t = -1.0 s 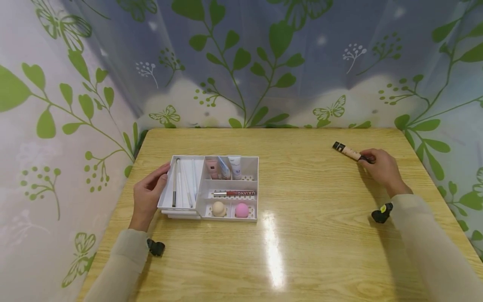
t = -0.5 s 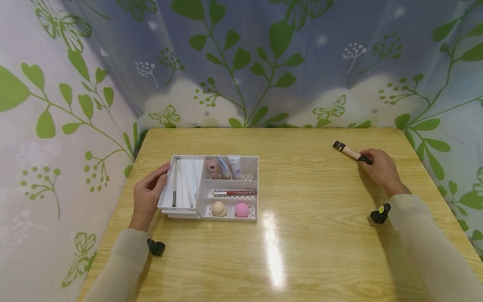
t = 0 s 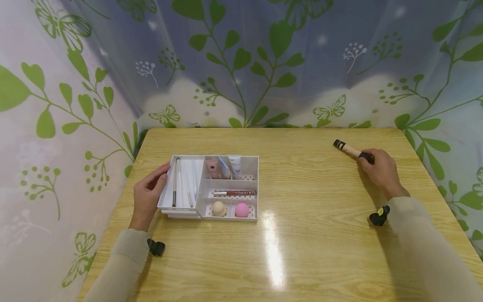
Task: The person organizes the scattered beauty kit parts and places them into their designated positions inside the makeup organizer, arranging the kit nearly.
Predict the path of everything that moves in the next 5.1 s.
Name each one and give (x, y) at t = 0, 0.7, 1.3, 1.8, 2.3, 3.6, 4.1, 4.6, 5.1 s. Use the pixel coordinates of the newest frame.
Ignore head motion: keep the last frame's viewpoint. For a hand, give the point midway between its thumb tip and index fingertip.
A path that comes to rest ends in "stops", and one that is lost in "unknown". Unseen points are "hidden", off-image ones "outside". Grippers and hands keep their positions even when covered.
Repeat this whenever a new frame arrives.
beige and black makeup tube: (352, 151) (355, 143) (351, 145) (345, 148) (338, 150) (314, 155) (300, 156) (288, 158) (278, 158)
right hand: (355, 154) (357, 141) (351, 139) (345, 141) (337, 143) (313, 149) (299, 150) (288, 151) (278, 151)

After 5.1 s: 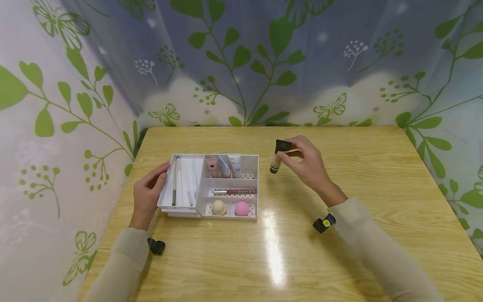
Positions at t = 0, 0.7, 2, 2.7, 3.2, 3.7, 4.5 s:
beige and black makeup tube: (278, 157) (268, 156) (248, 162) (250, 164) stops
right hand: (278, 150) (268, 148) (247, 154) (249, 155) (248, 157) (249, 156) (269, 149)

